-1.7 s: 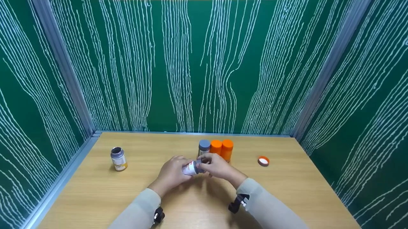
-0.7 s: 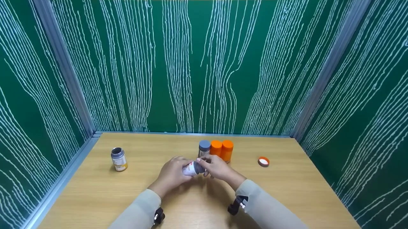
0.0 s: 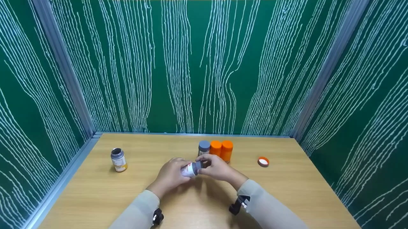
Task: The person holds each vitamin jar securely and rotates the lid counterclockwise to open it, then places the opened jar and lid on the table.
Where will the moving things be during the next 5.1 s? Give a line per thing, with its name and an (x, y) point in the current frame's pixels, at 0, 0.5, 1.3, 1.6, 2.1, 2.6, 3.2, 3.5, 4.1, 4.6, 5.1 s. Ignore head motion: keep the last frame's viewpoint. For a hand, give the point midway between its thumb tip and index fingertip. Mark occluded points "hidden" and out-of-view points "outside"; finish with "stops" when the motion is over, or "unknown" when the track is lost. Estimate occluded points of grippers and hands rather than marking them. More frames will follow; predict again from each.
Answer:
grey vitamin jar with white and orange label: (188, 170) (188, 170) (188, 167) (181, 164) (160, 163) (143, 163) (131, 163) (126, 162) (118, 159) stops
grey lid with orange and white inside: (198, 166) (198, 166) (203, 165) (211, 160) (231, 154) (245, 156) (253, 161) (255, 162) stops
grey vitamin jar with white and orange label: (119, 160) (119, 160) (119, 160) (119, 160) (119, 160) (119, 160) (119, 160) (113, 154) (107, 153) stops
left hand: (201, 169) (201, 168) (198, 166) (191, 164) (168, 162) (151, 162) (138, 162) (135, 162) (128, 163) (128, 164) (157, 154)
right hand: (205, 165) (205, 165) (209, 164) (219, 159) (238, 152) (251, 154) (259, 160) (262, 162) (265, 162) (263, 158) (251, 151)

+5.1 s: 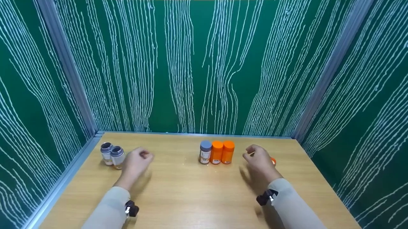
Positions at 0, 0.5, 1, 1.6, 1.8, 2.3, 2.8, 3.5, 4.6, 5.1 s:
grey vitamin jar with white and orange label: (205, 155) (205, 155) (205, 155) (205, 155) (205, 155) (204, 156) (199, 158) (194, 162) (194, 159) (192, 157)
grey lid: (205, 145) (205, 145) (205, 145) (205, 145) (205, 145) (205, 146) (199, 149) (195, 152) (197, 150) (199, 151)
left hand: (159, 153) (183, 154) (196, 154) (206, 151) (207, 152) (210, 152) (205, 155) stops
right hand: (252, 152) (232, 156) (224, 158) (219, 156) (217, 156) (214, 156) (212, 157) (209, 157) (211, 154) (211, 154)

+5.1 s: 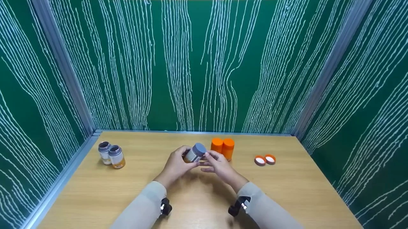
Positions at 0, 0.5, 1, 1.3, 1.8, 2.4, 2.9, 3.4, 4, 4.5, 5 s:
grey vitamin jar with white and orange label: (192, 156) (192, 158) (196, 161) stops
grey lid: (199, 149) (202, 154) (205, 159) stops
left hand: (205, 155) (204, 158) (206, 162) stops

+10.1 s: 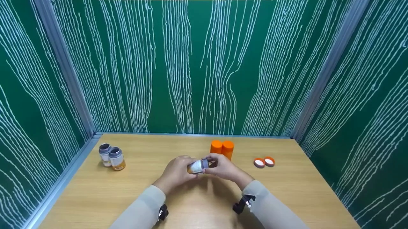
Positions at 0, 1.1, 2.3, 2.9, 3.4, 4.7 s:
right hand: (210, 164) (210, 160) (212, 156) (210, 162) stops

